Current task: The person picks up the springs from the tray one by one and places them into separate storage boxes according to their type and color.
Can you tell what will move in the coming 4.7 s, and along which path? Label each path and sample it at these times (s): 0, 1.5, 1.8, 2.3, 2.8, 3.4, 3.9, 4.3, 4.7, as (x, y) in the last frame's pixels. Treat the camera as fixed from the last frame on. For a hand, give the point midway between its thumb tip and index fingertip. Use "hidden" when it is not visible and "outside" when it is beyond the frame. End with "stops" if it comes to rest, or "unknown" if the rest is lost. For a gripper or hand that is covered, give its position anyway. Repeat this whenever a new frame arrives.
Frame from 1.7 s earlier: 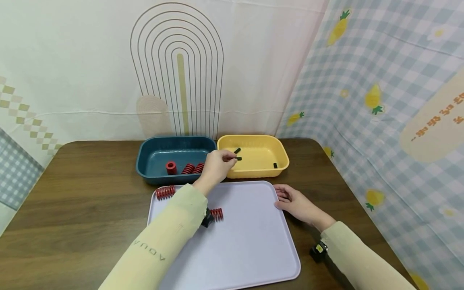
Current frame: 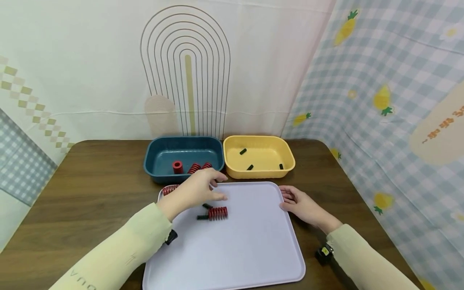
large red spring: (218, 213) (218, 214) (217, 211) (210, 188) (185, 158) (171, 148) (176, 151) (171, 167) (171, 167)
left hand: (229, 189) (218, 217) (217, 214) (210, 190) (188, 162) (174, 151) stops

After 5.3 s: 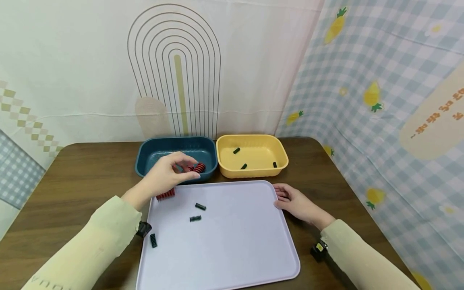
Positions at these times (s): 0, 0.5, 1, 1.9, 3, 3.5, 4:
small dark green spring: (200, 206) (200, 206) (200, 206) (201, 205) (206, 196) (217, 178) (231, 158)
left hand: (199, 170) (213, 195) (212, 202) (204, 208) (209, 197) (220, 180) (235, 160)

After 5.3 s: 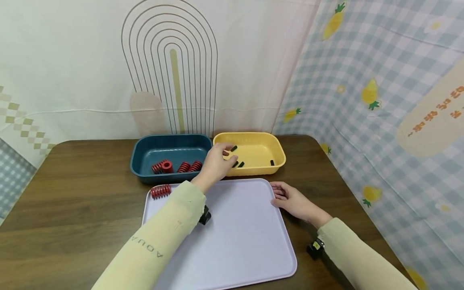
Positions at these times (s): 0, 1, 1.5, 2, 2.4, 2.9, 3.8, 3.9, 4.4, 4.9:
small dark green spring: (192, 217) (192, 217) (192, 217) (192, 217) (192, 217) (193, 215) (197, 199) (199, 196) (213, 183) (227, 160)
left hand: (238, 151) (218, 182) (202, 201) (198, 211) (197, 215) (194, 217) (199, 200) (201, 198) (216, 185) (231, 162)

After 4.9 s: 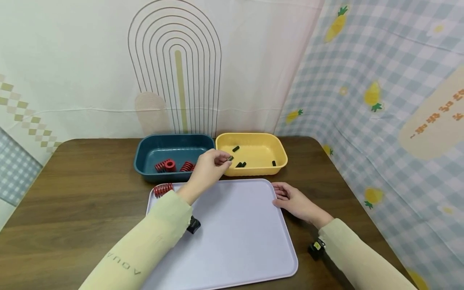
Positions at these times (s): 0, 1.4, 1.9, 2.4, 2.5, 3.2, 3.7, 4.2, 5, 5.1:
small dark green spring: (229, 159) (242, 161) stops
left hand: (233, 162) (238, 155) (236, 158) (224, 170) (219, 174) (191, 198) (172, 214) (164, 228) (158, 236) (158, 235)

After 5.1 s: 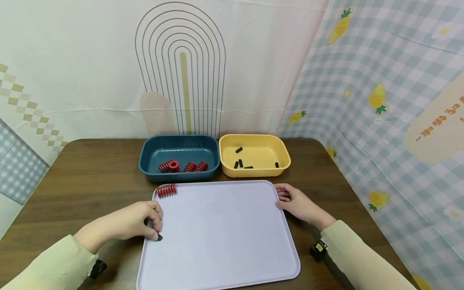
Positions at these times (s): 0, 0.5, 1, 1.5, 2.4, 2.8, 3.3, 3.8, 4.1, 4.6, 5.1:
small dark green spring: (158, 236) (164, 232) (173, 221) (184, 199) (214, 176) (232, 164) (247, 156) (247, 159) (245, 159) (272, 155) (272, 155)
left hand: (161, 235) (165, 230) (173, 221) (186, 201) (215, 179) (235, 165) (247, 156) (248, 159) (248, 159) (244, 161) (221, 173)

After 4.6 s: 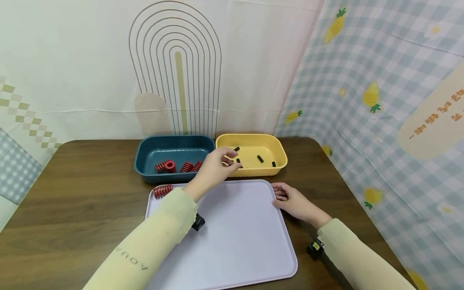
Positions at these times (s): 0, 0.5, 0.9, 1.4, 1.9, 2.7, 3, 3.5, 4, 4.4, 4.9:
large red spring: (163, 191) (163, 191) (163, 191) (163, 191) (163, 191) (163, 192) (164, 193) (166, 193) (169, 193) (171, 188) (172, 167)
left hand: (241, 161) (218, 173) (193, 184) (171, 190) (167, 192) (165, 194) (165, 195) (167, 195) (171, 196) (173, 191) (175, 169)

